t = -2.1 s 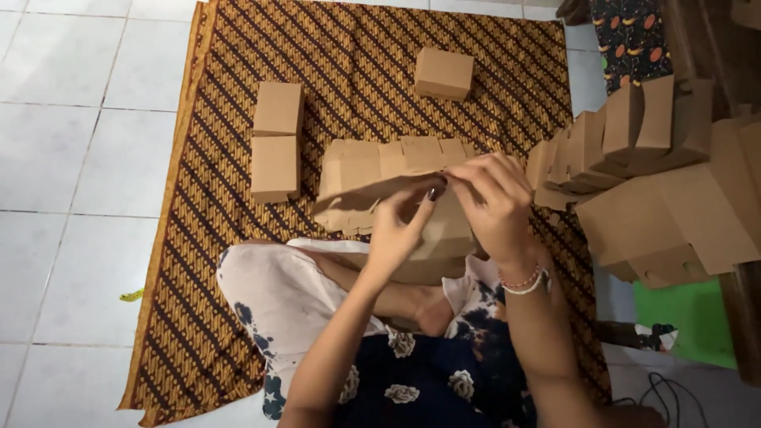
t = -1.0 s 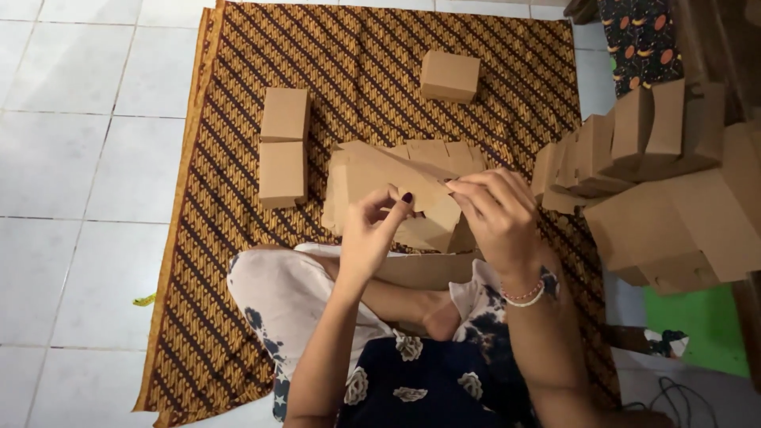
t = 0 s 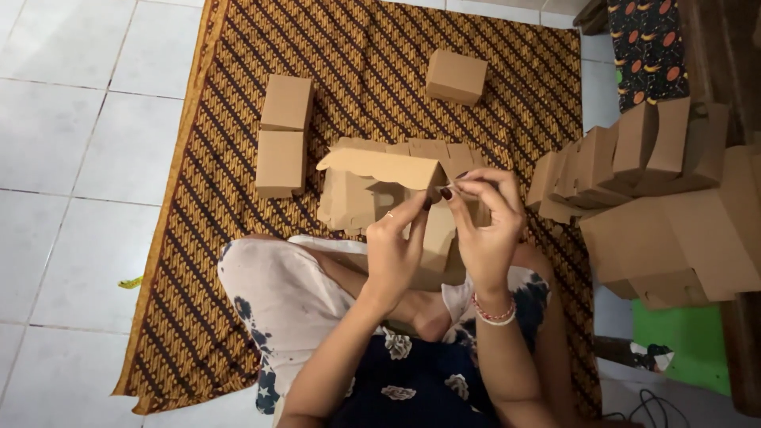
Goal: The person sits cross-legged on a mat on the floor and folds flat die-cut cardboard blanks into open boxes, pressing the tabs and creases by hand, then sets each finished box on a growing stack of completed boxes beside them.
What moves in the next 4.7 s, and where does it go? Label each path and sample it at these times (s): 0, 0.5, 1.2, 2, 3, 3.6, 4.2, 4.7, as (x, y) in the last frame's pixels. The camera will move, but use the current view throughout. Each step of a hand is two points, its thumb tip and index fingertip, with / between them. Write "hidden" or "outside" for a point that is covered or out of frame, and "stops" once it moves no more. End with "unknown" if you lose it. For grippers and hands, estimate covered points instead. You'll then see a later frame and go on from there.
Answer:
brown cardboard box folded from a blank: (410, 202) (409, 203) (404, 196) (413, 206) (397, 173) (397, 203) (401, 223) (395, 222)
left hand: (424, 210)/(432, 192) (429, 206)/(431, 191) (432, 210)/(427, 181) (393, 196)/(408, 175) (437, 237)/(431, 235) (442, 233)/(434, 236) (447, 217)/(453, 210) (434, 204)/(438, 199)
right hand: (445, 185)/(451, 186) (445, 188)/(448, 187) (443, 189)/(447, 191) (481, 191)/(483, 194) (474, 211)/(478, 191) (443, 207)/(438, 213) (444, 194)/(454, 196) (442, 187)/(453, 192)

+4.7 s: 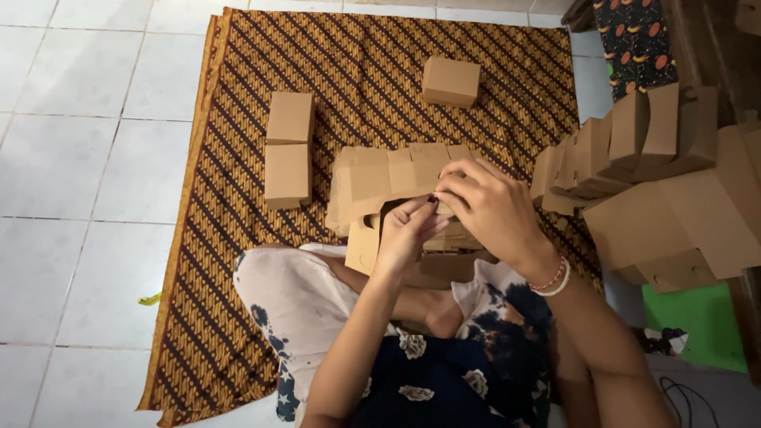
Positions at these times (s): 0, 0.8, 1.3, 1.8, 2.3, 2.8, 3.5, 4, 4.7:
brown cardboard box folded from a blank: (395, 226) (386, 225) (385, 223) (384, 218) (387, 211) (391, 208) (405, 207) (404, 198) (411, 210)
left hand: (432, 206)/(436, 201) (435, 210)/(435, 192) (434, 206)/(433, 191) (431, 204)/(431, 193) (424, 204)/(427, 196) (425, 201)/(429, 206) (405, 201)/(416, 193) (369, 191)/(382, 194) (390, 210)/(402, 209)
right hand: (438, 188)/(449, 193) (443, 183)/(448, 186) (443, 186)/(447, 188) (442, 187)/(446, 190) (445, 195)/(445, 195) (442, 209)/(440, 202) (463, 192)/(439, 169) (470, 215)/(454, 186) (456, 195)/(438, 163)

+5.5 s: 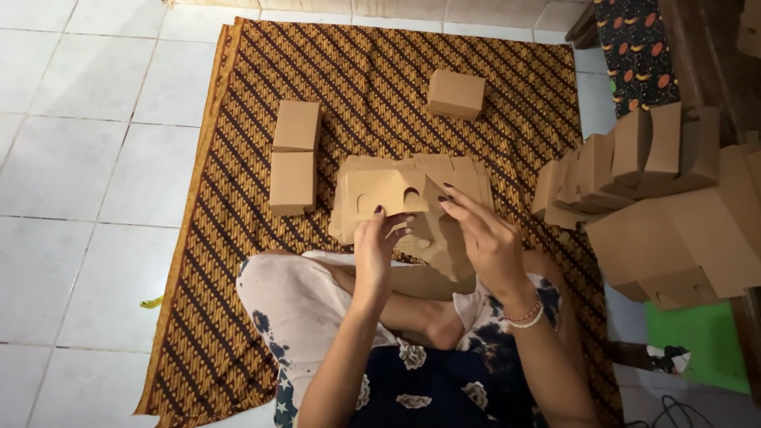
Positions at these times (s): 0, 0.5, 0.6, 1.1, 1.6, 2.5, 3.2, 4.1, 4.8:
left hand: (379, 209)/(396, 214) (375, 206)/(385, 222) (375, 204)/(386, 219) (396, 205)/(404, 215) (409, 216)/(418, 219) (427, 232)/(394, 200) (424, 223)/(398, 201) (421, 227)/(388, 194) (425, 224)/(394, 198)
right hand: (462, 212)/(444, 202) (466, 211)/(447, 206) (465, 212)/(447, 207) (449, 214)/(439, 208) (444, 208)/(448, 202) (449, 205)/(448, 206) (448, 208)/(445, 208) stops

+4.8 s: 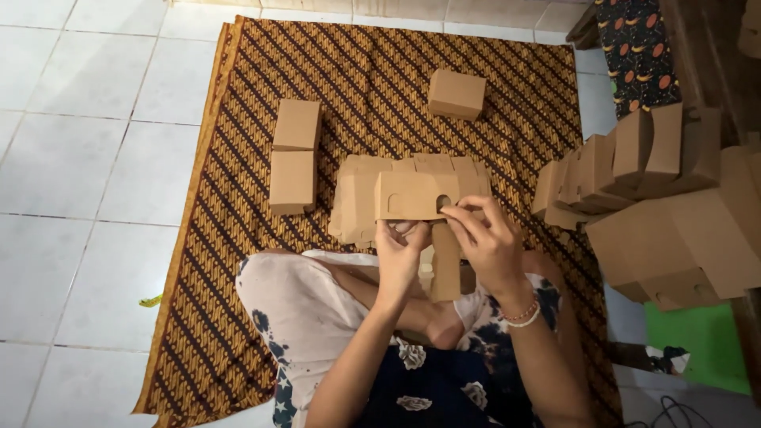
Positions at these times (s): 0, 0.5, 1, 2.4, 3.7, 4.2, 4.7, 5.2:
brown cardboard box folded from a blank: (419, 212) (417, 209) (407, 206) (478, 197) (444, 212) (434, 221) (419, 227) (411, 231)
left hand: (426, 224)/(395, 198) (426, 219)/(396, 198) (407, 212)/(388, 210) (379, 216)/(400, 186) (397, 217)/(368, 189) (397, 203)/(390, 196) (393, 206)/(390, 206) (361, 203)/(380, 211)
right hand: (450, 212)/(446, 213) (449, 218)/(447, 216) (425, 271)/(434, 223) (515, 208)/(518, 202) (486, 242)/(526, 205) (478, 249)/(511, 203) (471, 268)/(483, 219) (459, 272)/(454, 233)

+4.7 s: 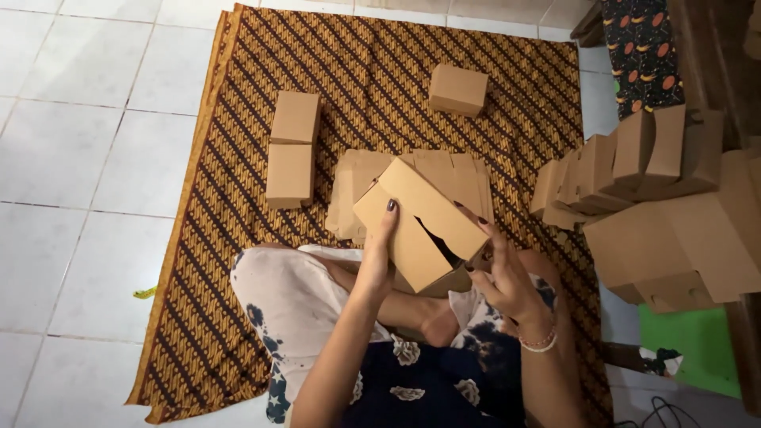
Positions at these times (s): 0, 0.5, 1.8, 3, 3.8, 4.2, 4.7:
brown cardboard box folded from a blank: (420, 224) (411, 227) (408, 239) (387, 85) stops
left hand: (394, 202)/(391, 202) (362, 198)/(380, 207) (387, 263)/(366, 235) (409, 260)/(408, 252) (404, 253)/(403, 247) (408, 258)/(406, 254) (404, 265)/(400, 259)
right hand: (471, 266)/(483, 217) (458, 269)/(455, 230) (458, 261)/(448, 247) (419, 98)/(418, 98) (425, 96)/(433, 77) (430, 112)/(439, 95) (435, 256)/(431, 219)

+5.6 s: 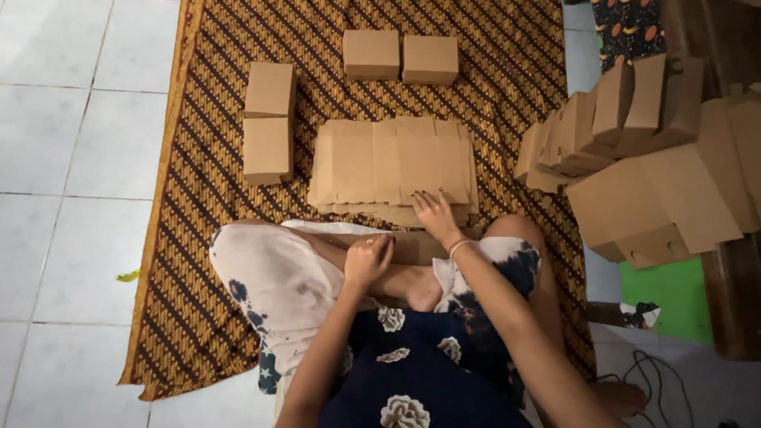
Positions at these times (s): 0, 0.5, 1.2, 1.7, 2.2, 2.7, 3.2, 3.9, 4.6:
flat die-cut cardboard blank: (392, 163) (391, 168) (394, 162) (387, 130) (390, 159) (389, 179) (395, 194) (388, 186) (389, 183)
left hand: (391, 244)/(389, 240) (393, 241)/(391, 232) (353, 144)/(354, 131) (311, 156)/(314, 175) (320, 166)/(292, 159) (345, 162)/(367, 175) (382, 186)/(380, 177) (403, 198)/(402, 179) (408, 200)/(408, 181)
right hand: (415, 208)/(411, 197) (420, 200)/(415, 197) (468, 135)/(477, 128) (483, 139)/(492, 118) (485, 143)/(482, 147) (449, 173)/(448, 180) (458, 174)/(459, 178) (429, 176)/(435, 179) (428, 179)/(431, 182)

